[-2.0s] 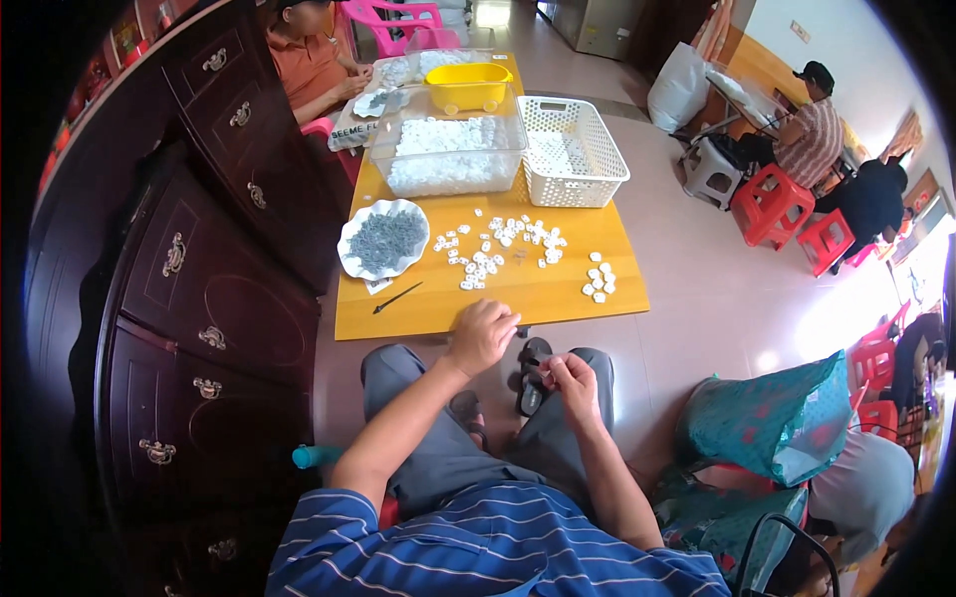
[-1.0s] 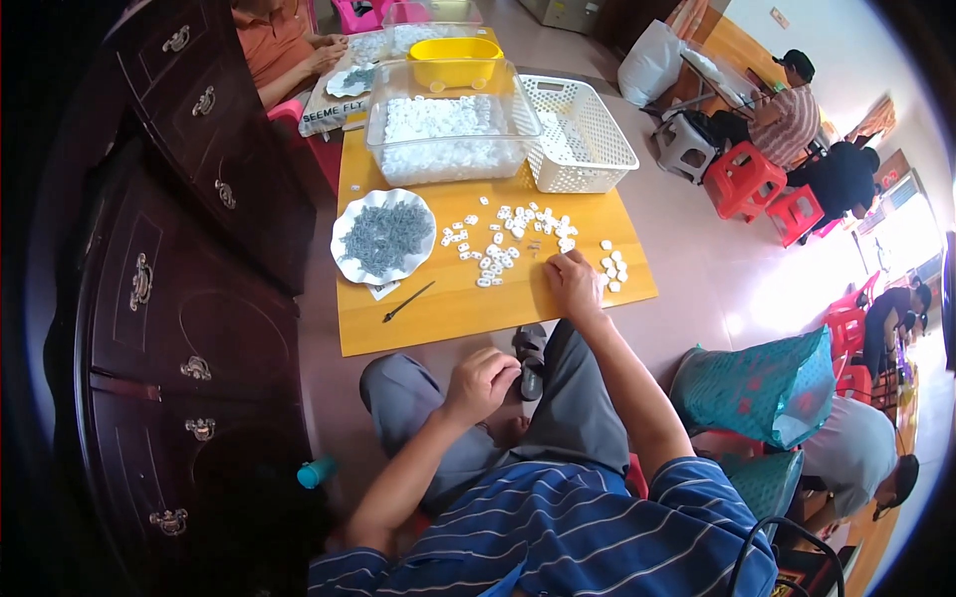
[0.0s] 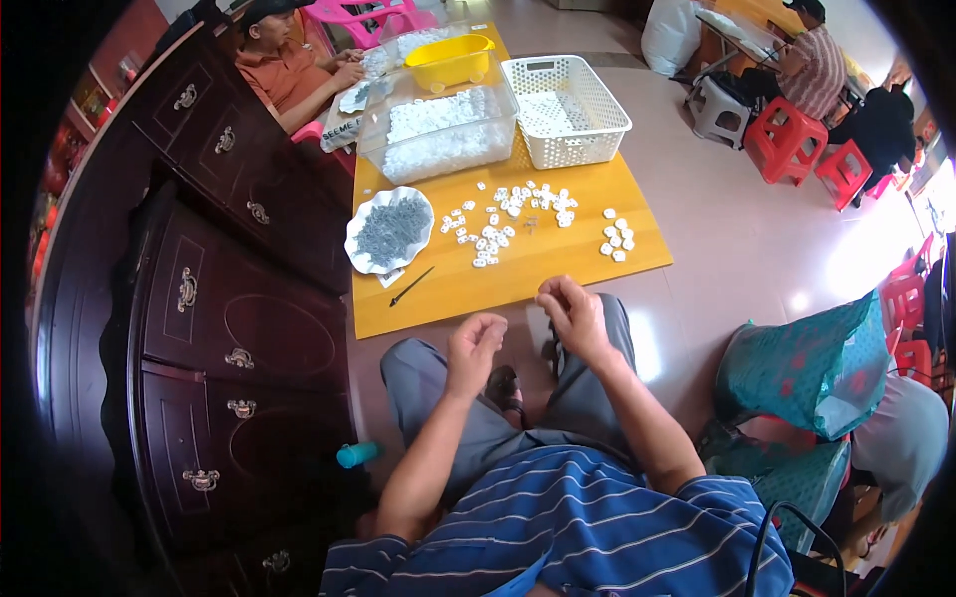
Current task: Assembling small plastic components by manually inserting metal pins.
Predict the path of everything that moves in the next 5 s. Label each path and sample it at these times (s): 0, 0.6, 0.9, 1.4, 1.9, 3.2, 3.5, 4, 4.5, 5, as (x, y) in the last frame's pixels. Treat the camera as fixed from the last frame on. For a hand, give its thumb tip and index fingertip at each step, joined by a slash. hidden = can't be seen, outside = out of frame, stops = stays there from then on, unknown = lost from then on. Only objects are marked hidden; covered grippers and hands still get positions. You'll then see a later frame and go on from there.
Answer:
left hand: (502, 325)/(506, 325) (540, 335)/(543, 336) (539, 335)/(544, 336) (541, 334)/(543, 336) (545, 338)/(547, 340) (537, 336)/(538, 334) (541, 350)/(541, 331) (548, 352)/(552, 348) (535, 341)/(535, 345) (543, 340)/(544, 344)
right hand: (545, 297)/(547, 294) (557, 344)/(554, 340) (554, 342)/(557, 339) (557, 342)/(557, 338) (556, 343)/(560, 340) (555, 342)/(556, 338) (561, 336)/(559, 334) (562, 344)/(555, 348) (555, 349)/(545, 345) (553, 341)/(548, 343)

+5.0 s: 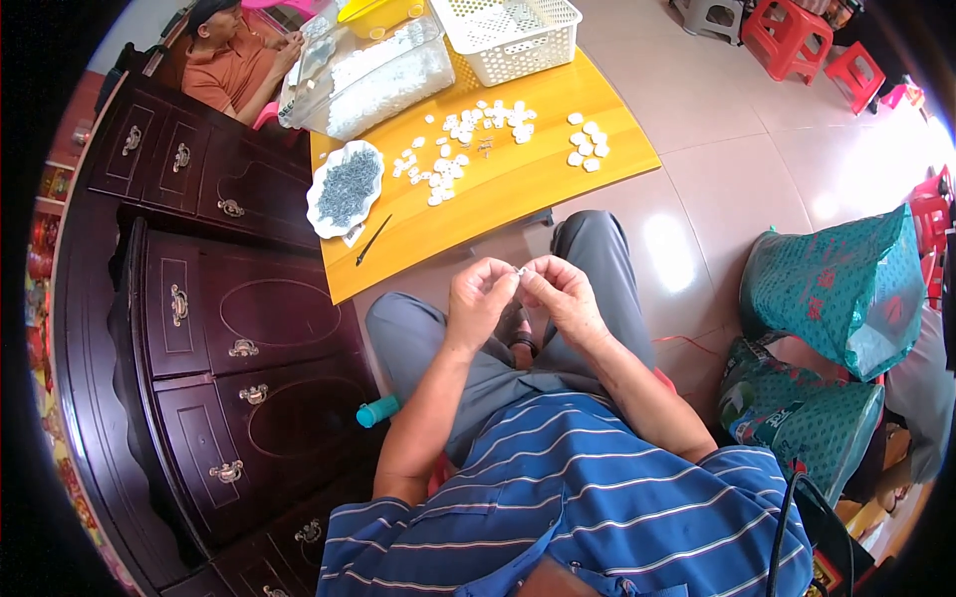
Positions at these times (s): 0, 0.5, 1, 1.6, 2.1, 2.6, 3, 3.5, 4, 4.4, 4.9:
small white plastic insert with metal pin: (520, 272) (522, 270) (528, 274) (526, 292) (529, 267) (532, 263) (534, 260) (532, 266) (524, 270) stops
white plastic housing with holes: (435, 200) (435, 200) (435, 200) (435, 200) (435, 201) hidden hidden hidden (502, 269) stops
left hand: (514, 275)/(517, 279) (518, 276)/(520, 279) (521, 279)/(520, 284) (516, 290)/(515, 289) (434, 213)/(432, 197) (434, 220)/(431, 215) (510, 281)/(511, 275) (513, 274)/(520, 268) (499, 270)/(506, 253) stops
right hand: (527, 275)/(523, 278) (531, 273)/(526, 280) (538, 267)/(532, 286) (530, 286)/(530, 297) (538, 265)/(536, 270) (543, 259)/(538, 265) (545, 259)/(539, 264) (544, 264)/(536, 269) (531, 270)/(528, 275) stops

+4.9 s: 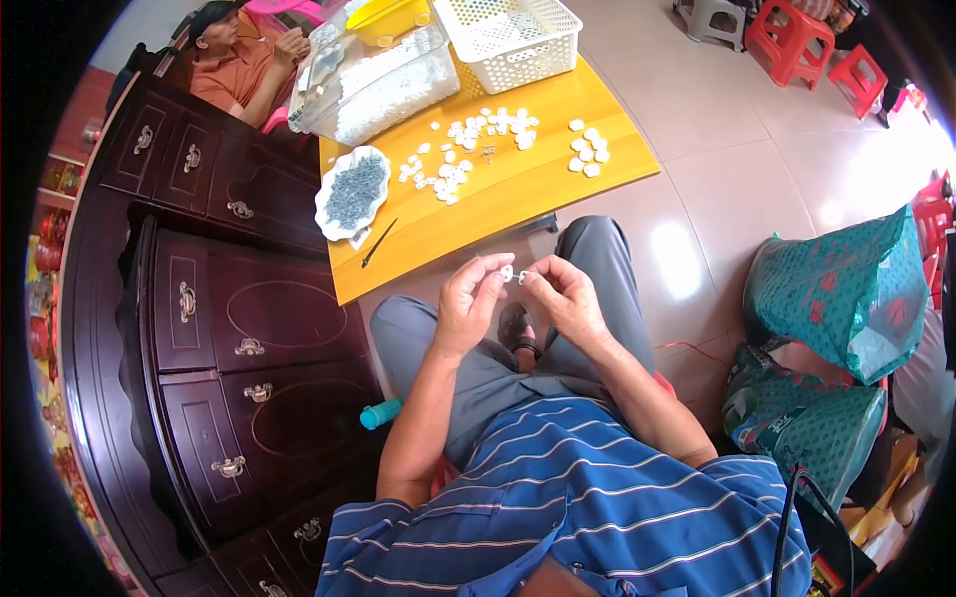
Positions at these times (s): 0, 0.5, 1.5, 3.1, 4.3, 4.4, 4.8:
white plastic housing with holes: (506, 273) (508, 277) (514, 279) (526, 272) (527, 270) stops
left hand: (503, 274)/(510, 258) (503, 278)/(513, 261) (515, 284)/(515, 252) (526, 283)/(521, 260) (524, 281)/(522, 291) stops

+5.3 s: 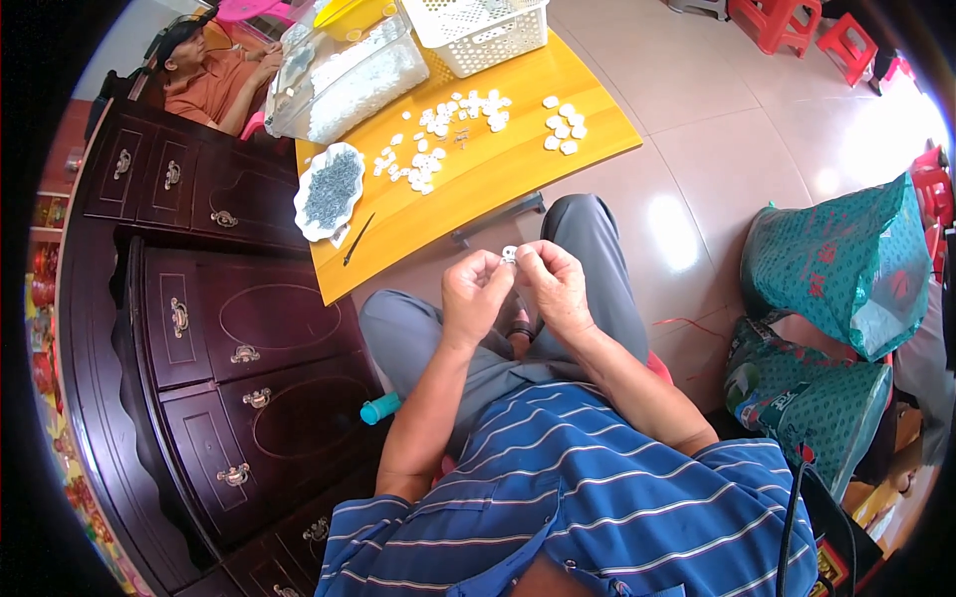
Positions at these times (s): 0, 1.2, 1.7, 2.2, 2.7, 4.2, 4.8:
white plastic housing with holes: (509, 254) (504, 254) (520, 245) (528, 265) hidden (529, 248) (515, 255)
left hand: (510, 265)/(510, 273) (504, 266)/(502, 275) (514, 272)/(514, 281) (510, 277)/(506, 287) (498, 287)/(496, 295) (496, 283)/(496, 290) (507, 280)/(508, 287)
right hand: (523, 252)/(514, 263) (517, 253)/(510, 263) (528, 246)/(521, 253) (533, 256)/(534, 264) (514, 265)/(507, 261) (528, 242)/(521, 239) (524, 252)/(516, 243)

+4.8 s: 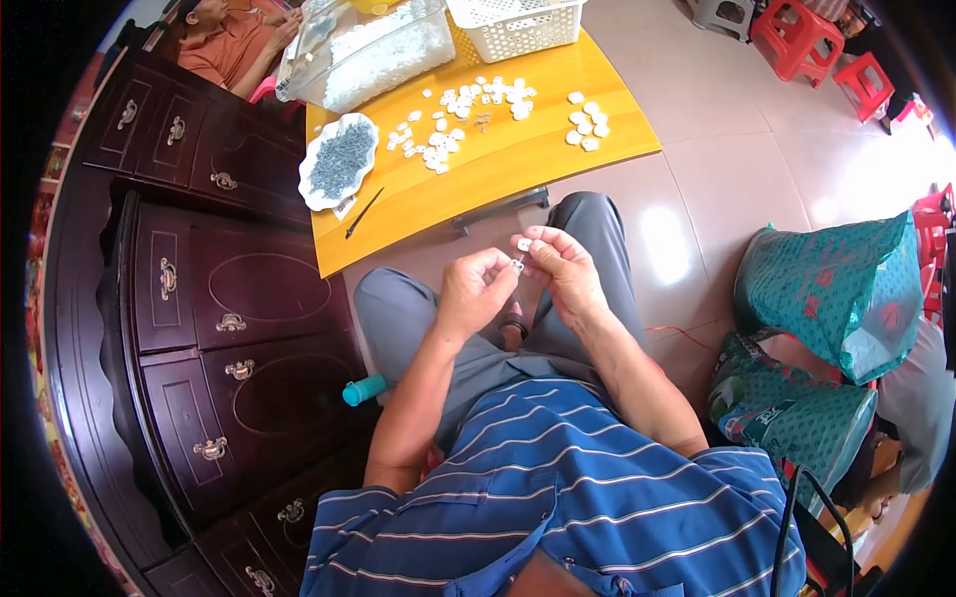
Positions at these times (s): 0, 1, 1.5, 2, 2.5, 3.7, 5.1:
white plastic housing with holes: (524, 245) (516, 249) (512, 255) (510, 257) (510, 256) (510, 259) (578, 194)
left hand: (515, 268)/(515, 276) (514, 262)/(511, 260) (512, 267)/(514, 243) (512, 268)/(512, 248) (513, 269)/(515, 242) (517, 266)/(512, 252) (460, 207)/(451, 176)
right hand: (534, 243)/(526, 233) (526, 247)/(523, 243) (524, 249)/(522, 246) (524, 250)/(521, 247) (523, 249)/(521, 247) (521, 255)/(524, 252) (588, 190)/(588, 192)

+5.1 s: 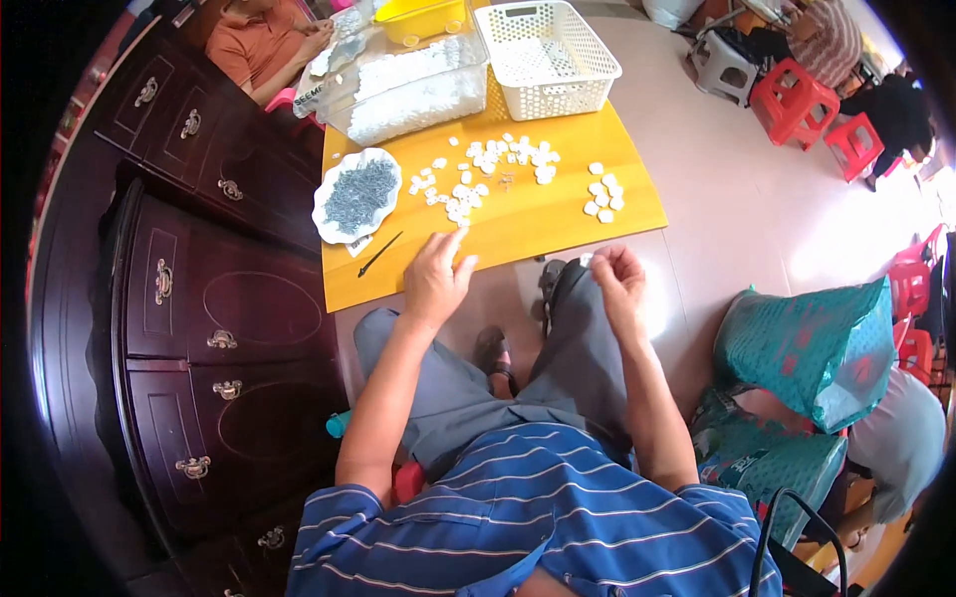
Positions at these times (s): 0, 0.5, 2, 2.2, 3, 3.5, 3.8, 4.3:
white plastic housing with holes: (587, 260) (616, 203) (623, 196) (620, 188) hidden hidden hidden hidden
small white plastic piece: (465, 222) hidden hidden hidden (487, 334) (505, 325) (509, 320) (515, 316)
left hand: (475, 261)/(470, 229) (475, 256)/(470, 233) (484, 318)/(483, 317) (489, 316)/(489, 314) (485, 334)/(486, 331) (502, 327)/(502, 321) (505, 315)/(505, 316) (509, 307)/(511, 310)
right hand: (596, 257)/(597, 259) (616, 204)/(621, 204) (614, 199)/(622, 193) (620, 189)/(628, 182) (502, 305)/(491, 317) (513, 313)/(508, 312) (515, 314)/(510, 316) (523, 315)/(523, 316)

